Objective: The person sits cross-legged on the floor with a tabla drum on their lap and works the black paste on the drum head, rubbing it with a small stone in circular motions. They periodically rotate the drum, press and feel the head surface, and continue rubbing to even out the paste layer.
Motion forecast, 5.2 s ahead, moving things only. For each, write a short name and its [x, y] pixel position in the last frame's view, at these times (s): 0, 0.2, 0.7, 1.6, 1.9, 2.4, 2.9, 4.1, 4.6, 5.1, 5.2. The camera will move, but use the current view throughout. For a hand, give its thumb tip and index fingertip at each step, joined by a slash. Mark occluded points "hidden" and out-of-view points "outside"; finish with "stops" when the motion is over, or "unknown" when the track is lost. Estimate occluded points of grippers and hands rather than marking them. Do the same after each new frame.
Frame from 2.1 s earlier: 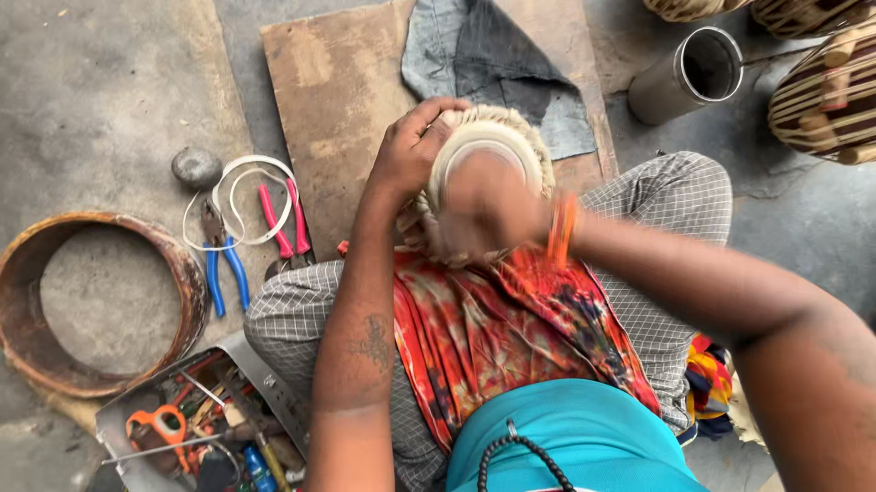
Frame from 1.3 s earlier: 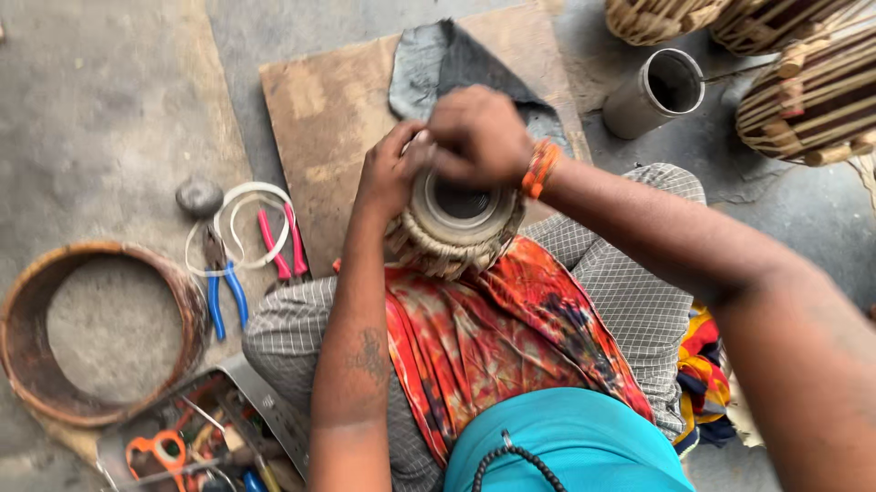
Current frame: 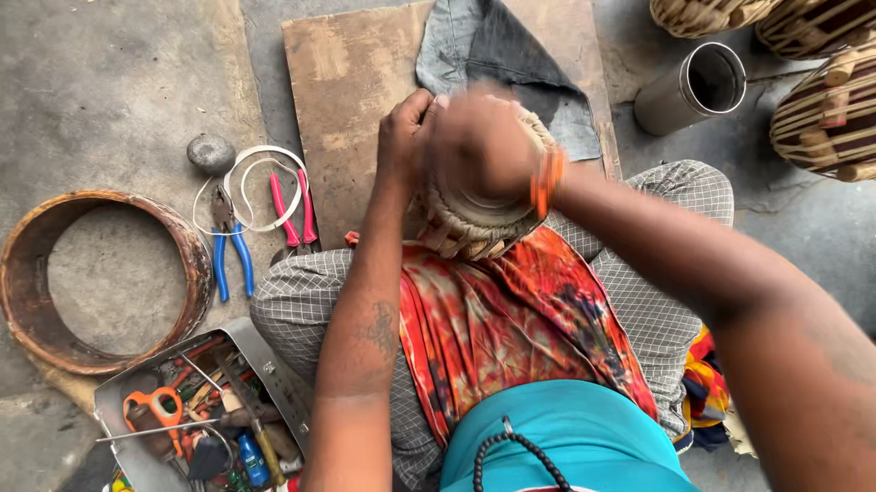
small tabla drum: [482, 184] [490, 174] [477, 196] [493, 183] [493, 185] [501, 172] [504, 167] [504, 167] [504, 167] [508, 170] [503, 175]
stained grey cloth: [504, 66] [504, 66] [504, 66] [504, 66] [537, 66] [522, 83] [522, 83] [522, 83] [508, 77] stops
left hand: [441, 97]/[433, 109] [439, 105]/[427, 128] [428, 112]/[414, 134] [431, 125]/[410, 139] [432, 120]/[417, 133] [464, 143]/[449, 125] [541, 220]/[505, 165] [525, 231]/[495, 156] [526, 246]/[502, 180] [506, 155]/[479, 108] [503, 133]/[483, 96]
right hand: [446, 155]/[448, 140] [437, 200]/[441, 182] [450, 134]/[454, 116] [526, 145]/[526, 138] [568, 127]/[557, 99] [573, 134]/[578, 131] [559, 128]/[567, 127] [556, 111]/[559, 104] [554, 69]/[551, 57] [536, 77]/[552, 42] [528, 86]/[546, 46]

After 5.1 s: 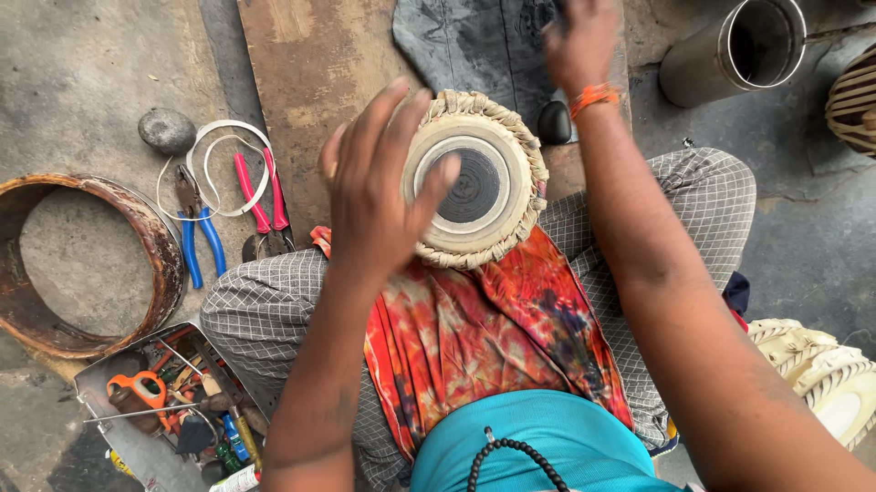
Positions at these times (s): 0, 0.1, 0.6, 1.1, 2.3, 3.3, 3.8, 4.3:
left hand: [462, 163]/[433, 99] [461, 132]/[443, 80] [452, 125]/[443, 82] [454, 125]/[443, 87] [457, 107]/[447, 75] [438, 103]/[392, 55] [449, 116]/[447, 80] [448, 117]/[444, 82]
right hand: [537, 30]/outside [526, 41]/outside [522, 37]/[540, 15] [582, 18]/[578, 5] [491, 231]/[469, 180] [485, 222]/[473, 167] [477, 240]/[457, 184] [469, 248]/[453, 189]

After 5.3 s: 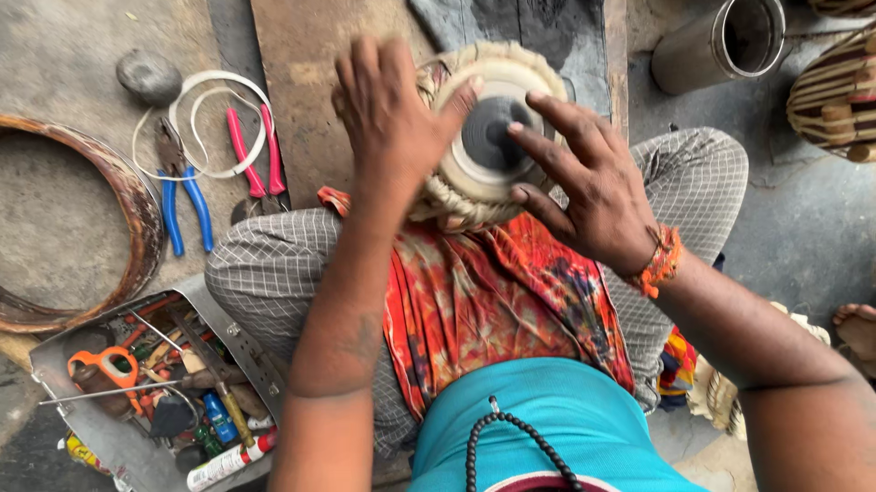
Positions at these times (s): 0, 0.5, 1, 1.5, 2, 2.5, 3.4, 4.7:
left hand: [477, 85]/[419, 46] [492, 83]/[483, 42] [477, 81]/[460, 50] [479, 84]/[468, 42] [483, 84]/[467, 44] [472, 76]/[436, 17] [470, 83]/[432, 53] [475, 78]/[467, 28]
right hand: [514, 193]/[511, 128] [500, 218]/[496, 147] [500, 204]/[502, 138] [495, 211]/[489, 143] [489, 214]/[485, 145] [508, 199]/[502, 132] [507, 184]/[506, 123] [495, 212]/[488, 142]

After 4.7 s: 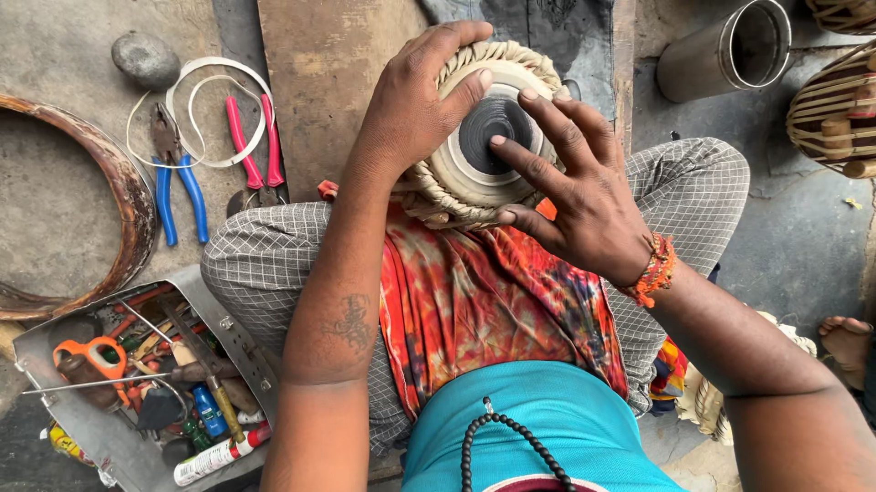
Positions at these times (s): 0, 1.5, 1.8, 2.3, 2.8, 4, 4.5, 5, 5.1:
left hand: [485, 78]/[479, 26] [480, 64]/[471, 29] [466, 72]/[427, 40] [483, 74]/[477, 31] [482, 72]/[472, 33] [482, 76]/[441, 14] [487, 78]/[474, 31] stops
right hand: [499, 214]/[497, 143] [503, 203]/[493, 139] [508, 189]/[505, 126] [499, 201]/[491, 138] [499, 198]/[493, 136] [513, 193]/[516, 131] [497, 198]/[496, 133] [506, 191]/[498, 128] [508, 197]/[501, 134]

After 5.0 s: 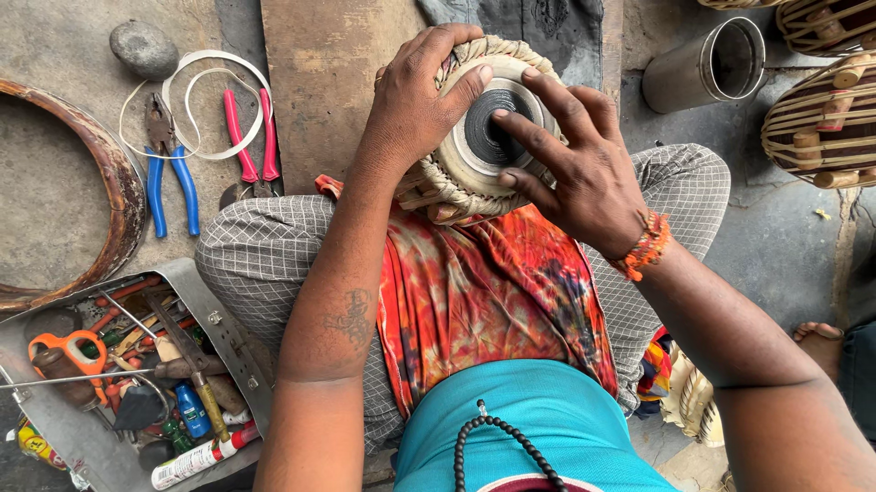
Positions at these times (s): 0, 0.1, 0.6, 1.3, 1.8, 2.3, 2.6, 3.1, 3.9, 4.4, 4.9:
left hand: [486, 72]/[473, 31] [486, 72]/[472, 33] [485, 67]/[465, 40] [485, 75]/[477, 34] [470, 75]/[430, 32] [485, 79]/[486, 32] [475, 79]/[459, 34] [478, 72]/[479, 29] [472, 68]/[451, 7] [474, 66]/[469, 24] [474, 66]/[469, 23]
right hand: [503, 184]/[498, 122] [505, 190]/[501, 127] [500, 183]/[498, 122] [496, 199]/[492, 135] [516, 184]/[521, 121] [496, 192]/[500, 127] [489, 197]/[498, 131] [484, 203]/[489, 133] [501, 198]/[505, 128] [490, 198]/[495, 127] [486, 199]/[494, 131]

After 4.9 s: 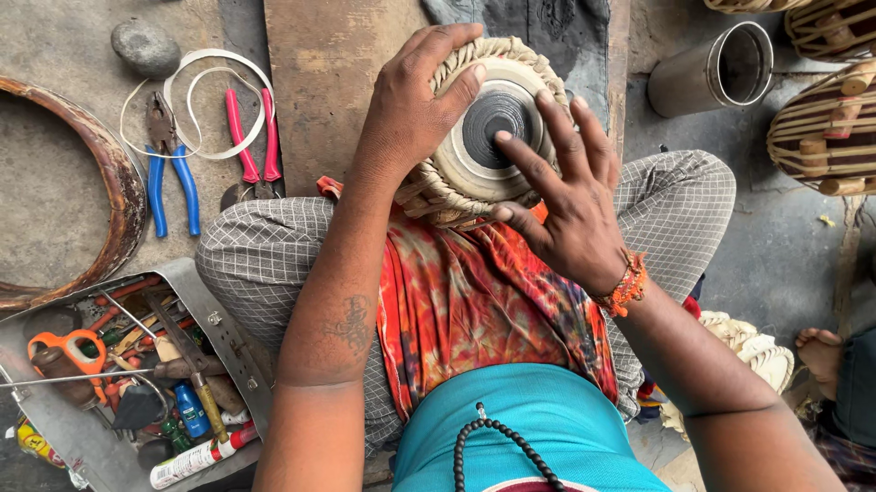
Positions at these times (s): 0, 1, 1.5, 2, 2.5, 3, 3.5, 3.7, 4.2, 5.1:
long flat metal blade: hidden hidden hidden [281, 38] [421, 244] [554, 216] [574, 195] [574, 200] [554, 186] [505, 196]
right hand: [490, 207]/[499, 138] [531, 163]/[540, 106] [577, 106]/[600, 110] [606, 73]/[603, 65] [593, 132]/[600, 123] [615, 191]/[623, 181] [582, 215]/[585, 207] [583, 216]/[585, 208] [616, 185]/[634, 175] [569, 215]/[559, 191]

